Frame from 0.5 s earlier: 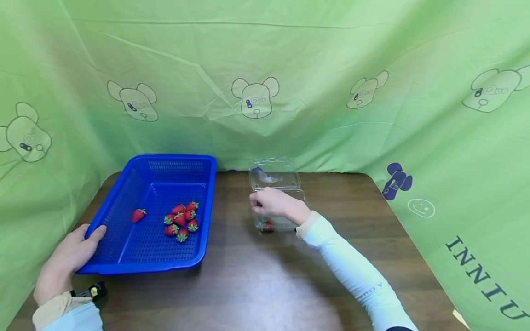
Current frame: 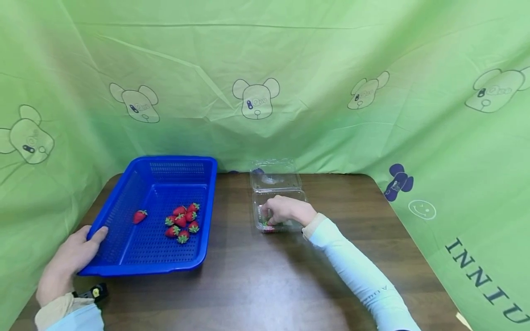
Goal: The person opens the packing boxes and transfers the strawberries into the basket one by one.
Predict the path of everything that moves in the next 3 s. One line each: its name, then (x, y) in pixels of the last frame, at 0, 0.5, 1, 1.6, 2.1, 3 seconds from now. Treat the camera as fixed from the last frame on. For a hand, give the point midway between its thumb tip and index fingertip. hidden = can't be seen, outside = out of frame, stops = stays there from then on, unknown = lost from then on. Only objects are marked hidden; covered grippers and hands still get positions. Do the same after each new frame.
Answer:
red strawberry with green leaves: (267, 224) (268, 224) (269, 221) (264, 192) (235, 188) (165, 231)
right hand: (273, 225) (272, 227) (273, 222) (267, 198) (239, 192) (169, 237)

